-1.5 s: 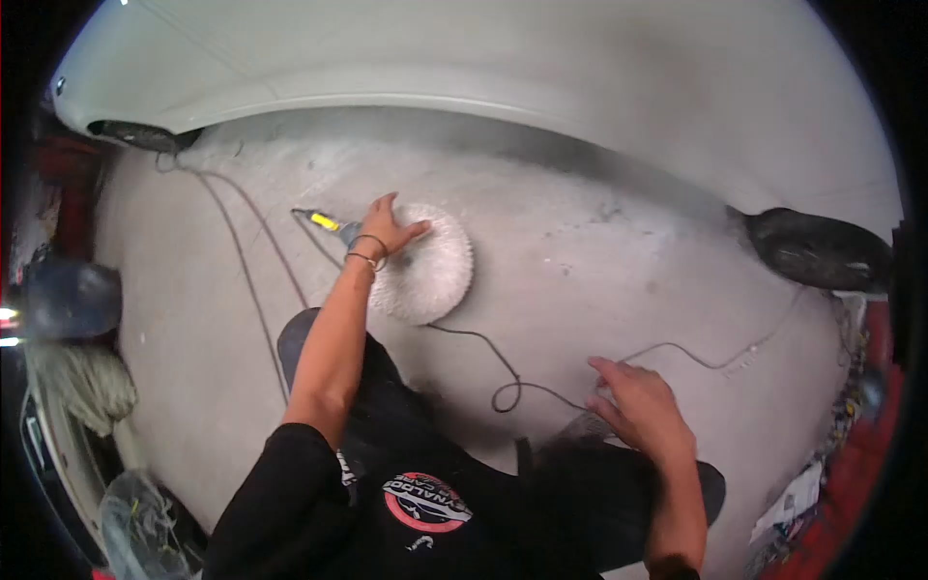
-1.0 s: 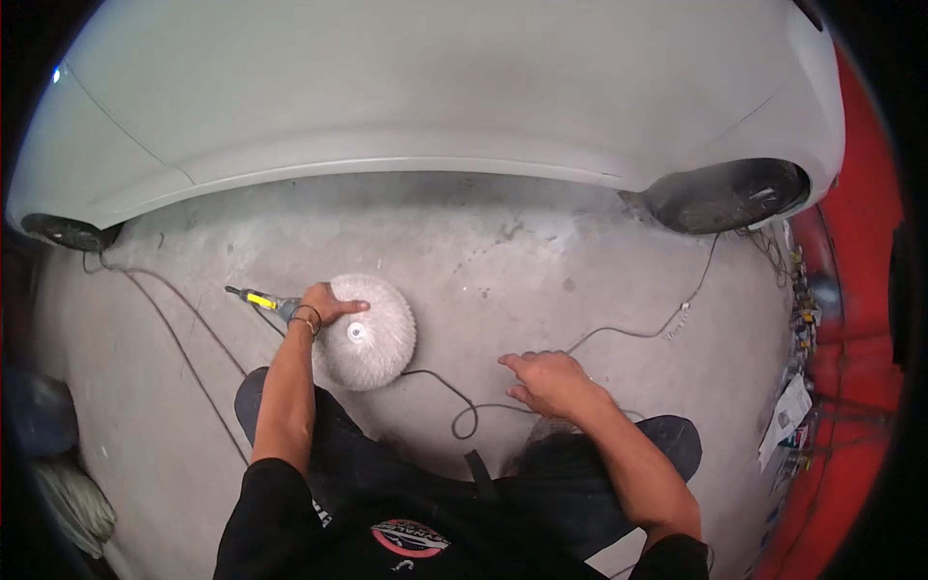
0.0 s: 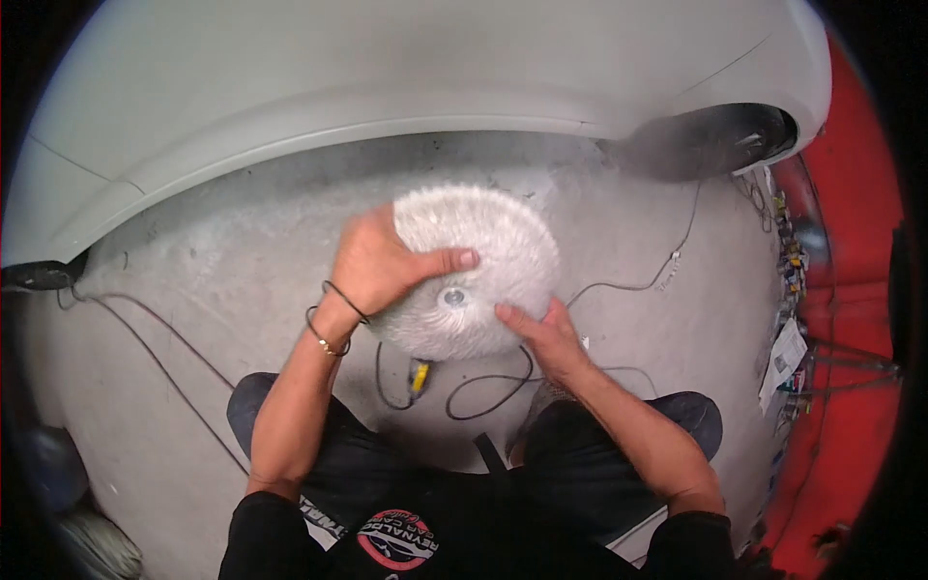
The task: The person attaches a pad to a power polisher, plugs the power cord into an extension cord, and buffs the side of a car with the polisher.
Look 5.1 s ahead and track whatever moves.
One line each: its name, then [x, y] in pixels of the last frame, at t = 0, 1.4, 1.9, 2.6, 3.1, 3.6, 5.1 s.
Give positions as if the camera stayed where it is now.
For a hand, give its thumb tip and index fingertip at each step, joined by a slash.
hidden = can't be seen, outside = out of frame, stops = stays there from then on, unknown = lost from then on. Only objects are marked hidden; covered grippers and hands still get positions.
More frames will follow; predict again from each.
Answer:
power polisher with wool pad: [452, 290] hidden [126, 122] [141, 113] [199, 205] [185, 225] [356, 332]
black power cord with yellow plug: [486, 391] [486, 391] [486, 391] [486, 391] [486, 391] [486, 391] [438, 358]
right hand: [501, 306]/[502, 282] [236, 378]/[226, 281] [257, 302]/[300, 186] [275, 250]/[301, 173] [235, 259]/[258, 215] [232, 281]/[251, 229] [581, 430]/[584, 426]

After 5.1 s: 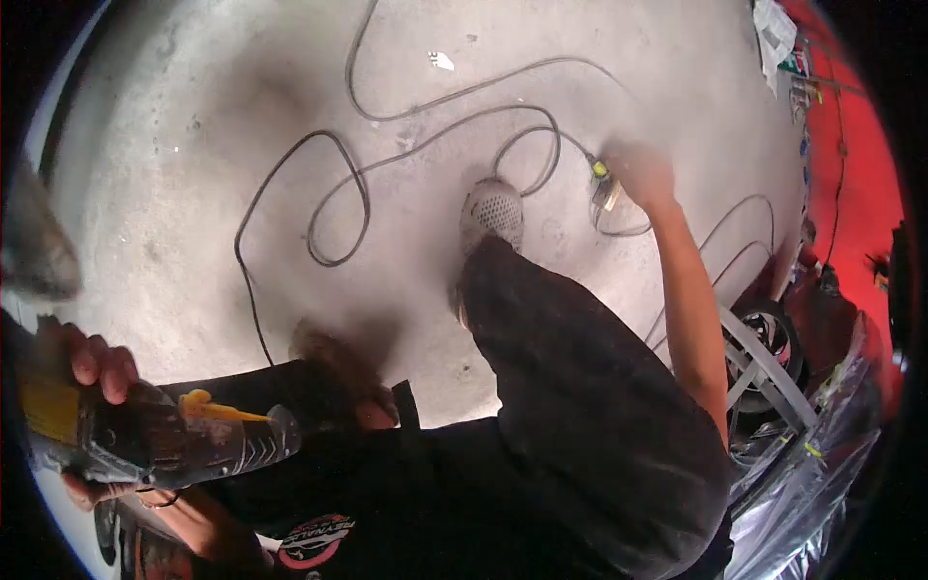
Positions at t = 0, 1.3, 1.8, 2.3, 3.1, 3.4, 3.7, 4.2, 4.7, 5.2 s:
power polisher with wool pad: [94, 428] [108, 402] [110, 437] [98, 421] [92, 383] [89, 400] [94, 397] [91, 410] [89, 397] [90, 389]
black power cord with yellow plug: [362, 181] [392, 179] [389, 166] [388, 173] [414, 207] [407, 210] [412, 208] [412, 209] [440, 203] [423, 207]
yellow extension power strip: [610, 188] [637, 194] [626, 192] [637, 184] [646, 185] stops
right hand: [614, 164]/[614, 155] [664, 185]/[671, 174] [627, 178]/[631, 171] [658, 224]/[650, 219] [700, 232]/[700, 220] [739, 360]/[751, 358] [735, 315]/[743, 307] [690, 329]/[687, 324] [716, 265]/[678, 251] [670, 238]/[684, 241]

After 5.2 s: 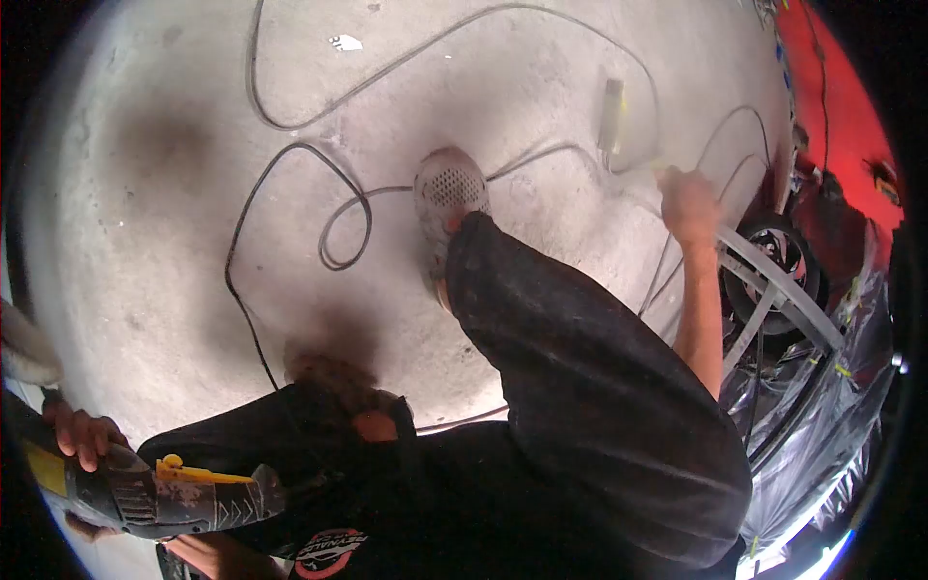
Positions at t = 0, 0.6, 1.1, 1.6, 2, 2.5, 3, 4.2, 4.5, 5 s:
power polisher with wool pad: [102, 490] [113, 496] [116, 498] [126, 520] [129, 540] [135, 562] hidden hidden hidden hidden
black power cord with yellow plug: [377, 191] [375, 192] [375, 194] [375, 195] [368, 199] [210, 187] stops
left hand: [92, 518]/[54, 428] [103, 530]/[64, 428] [111, 533]/[64, 424] [134, 567]/[66, 448] [147, 579]/[76, 479] outside/[82, 514] unknown
right hand: [661, 170]/[678, 170] [637, 138]/[645, 138] [654, 141]/[656, 143] [650, 144]/[649, 146] [608, 55]/[607, 53] [626, 14]/outside [188, 561]/[120, 478] unknown

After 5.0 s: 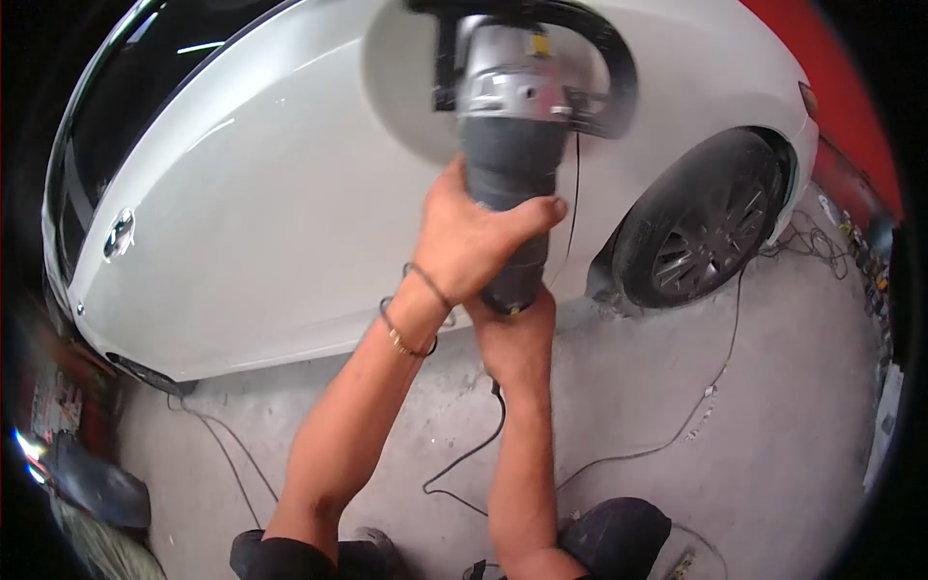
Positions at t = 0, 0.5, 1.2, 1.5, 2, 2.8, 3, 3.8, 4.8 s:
power polisher with wool pad: [512, 123] [402, 177] [576, 133] [572, 151] [565, 180] [476, 270] [515, 295] [510, 328] [476, 357]
left hand: [555, 208]/[513, 181] [435, 269]/[419, 238] [567, 274]/[531, 219] unknown
right hand: [460, 287]/[491, 263] [393, 321]/[425, 297] [523, 292]/[538, 287] unknown

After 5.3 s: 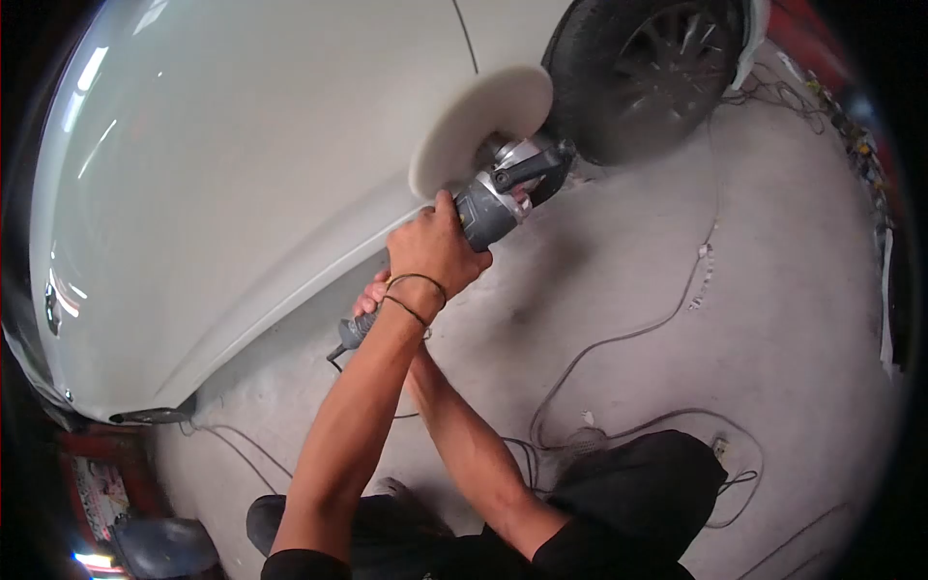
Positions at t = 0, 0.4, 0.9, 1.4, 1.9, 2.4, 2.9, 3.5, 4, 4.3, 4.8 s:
power polisher with wool pad: [490, 196] [400, 278] [488, 247] [462, 254] [293, 358] [429, 284] [440, 281] [348, 343] [472, 260] [385, 314] [293, 364]
left hand: [473, 258]/[440, 216] [411, 330]/[366, 295] [491, 299]/[446, 268] [451, 308]/[420, 279] [322, 375]/[317, 372] [423, 338]/[393, 313] [441, 325]/[416, 295] [348, 376]/[330, 359] [438, 329]/[415, 302] [399, 349]/[393, 334] [303, 366]/[322, 349]
right hand: [404, 290]/[376, 281] [351, 374]/[350, 366] [431, 339]/[435, 345] [398, 355]/[402, 344] [342, 418]/[351, 406] [405, 372]/[412, 366] [398, 349]/[382, 349] [317, 401]/[309, 405] [465, 351]/[463, 344] [418, 385]/[429, 372] [359, 382]/[359, 361]

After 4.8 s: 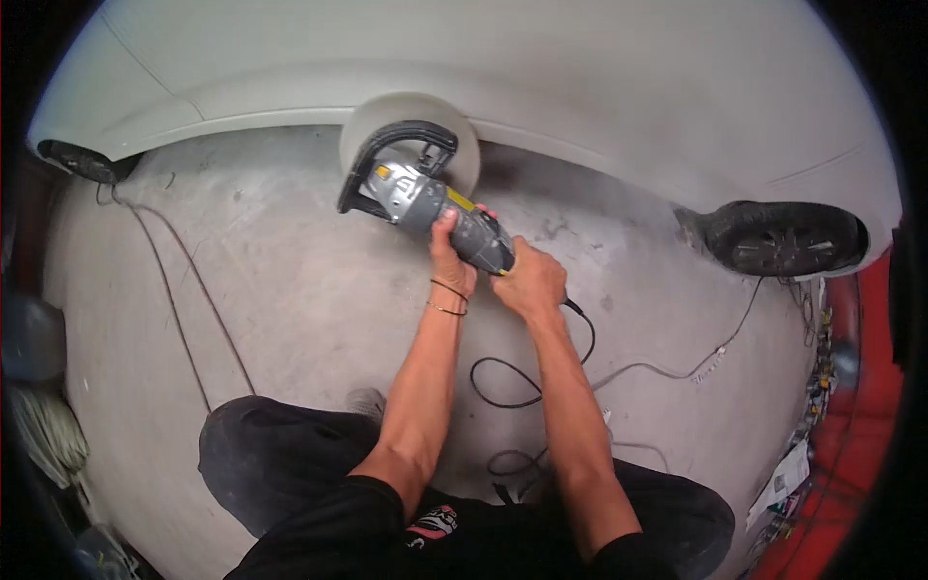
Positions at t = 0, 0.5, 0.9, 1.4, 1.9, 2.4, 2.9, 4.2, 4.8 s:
power polisher with wool pad: [413, 196] [607, 251] [575, 213] [495, 188] [640, 243] [695, 248] [550, 177] [598, 132] outside
left hand: [447, 210]/[478, 208] [634, 289]/[633, 285] [605, 267]/[601, 254] [544, 235]/[536, 213] [659, 293]/[635, 264] [672, 290]/[661, 247] [597, 240]/[567, 209] [634, 208]/[595, 148] [677, 55]/[618, 23]
right hand: [498, 276]/[513, 253] [619, 341]/[636, 332] [585, 310]/[602, 298] [526, 277]/[544, 267] [577, 318]/[583, 315] [605, 287]/[592, 281] [524, 276]/[538, 258] [528, 224]/[552, 208] [563, 148]/[591, 122]

